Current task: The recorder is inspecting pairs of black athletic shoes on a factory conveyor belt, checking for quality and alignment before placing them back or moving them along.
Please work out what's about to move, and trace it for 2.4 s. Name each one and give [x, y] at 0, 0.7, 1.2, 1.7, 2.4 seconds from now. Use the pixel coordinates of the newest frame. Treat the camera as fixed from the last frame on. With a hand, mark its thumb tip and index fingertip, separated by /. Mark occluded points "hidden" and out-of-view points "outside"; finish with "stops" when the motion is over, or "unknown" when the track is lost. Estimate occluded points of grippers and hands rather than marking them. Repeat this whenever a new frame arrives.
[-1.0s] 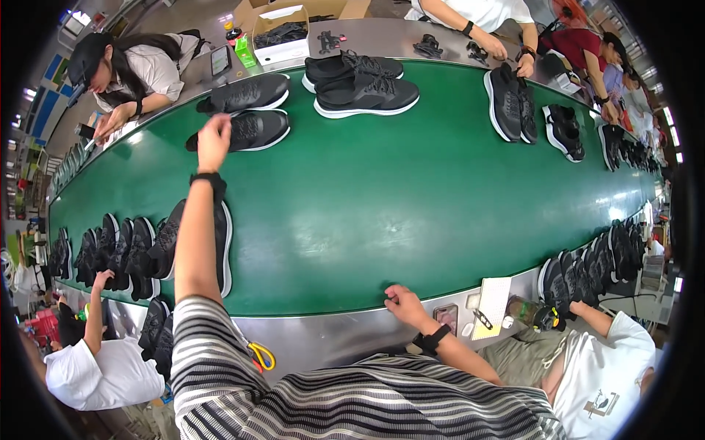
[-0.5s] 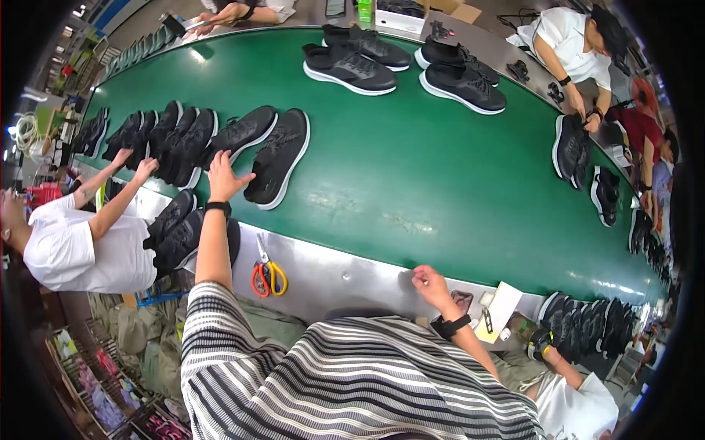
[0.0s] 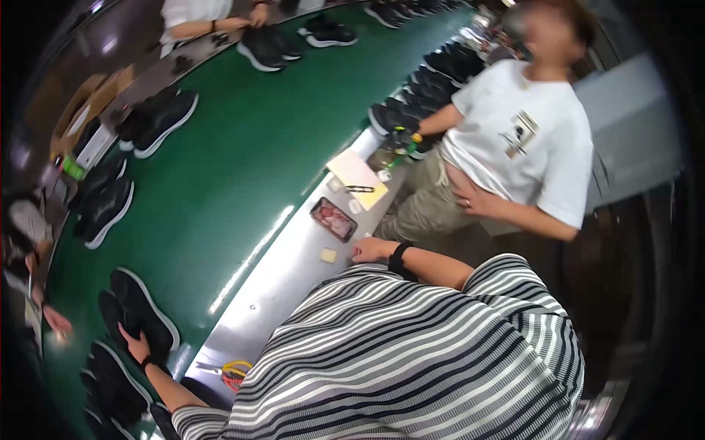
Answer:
black athletic shoe: [113, 319] [228, 318] [257, 311] [246, 299] [241, 281]
black athletic shoe: [145, 311] [257, 288] [284, 264] [268, 253] [272, 219]
left hand: [140, 331]/[117, 320] [259, 317]/[243, 306] [274, 337]/[250, 335] [268, 331]/[233, 316] [243, 315]/[214, 293]
right hand: [352, 261]/[353, 257] [354, 270]/[357, 271] [312, 291]/[304, 252] [314, 286]/[287, 244] [314, 260]/[296, 194]

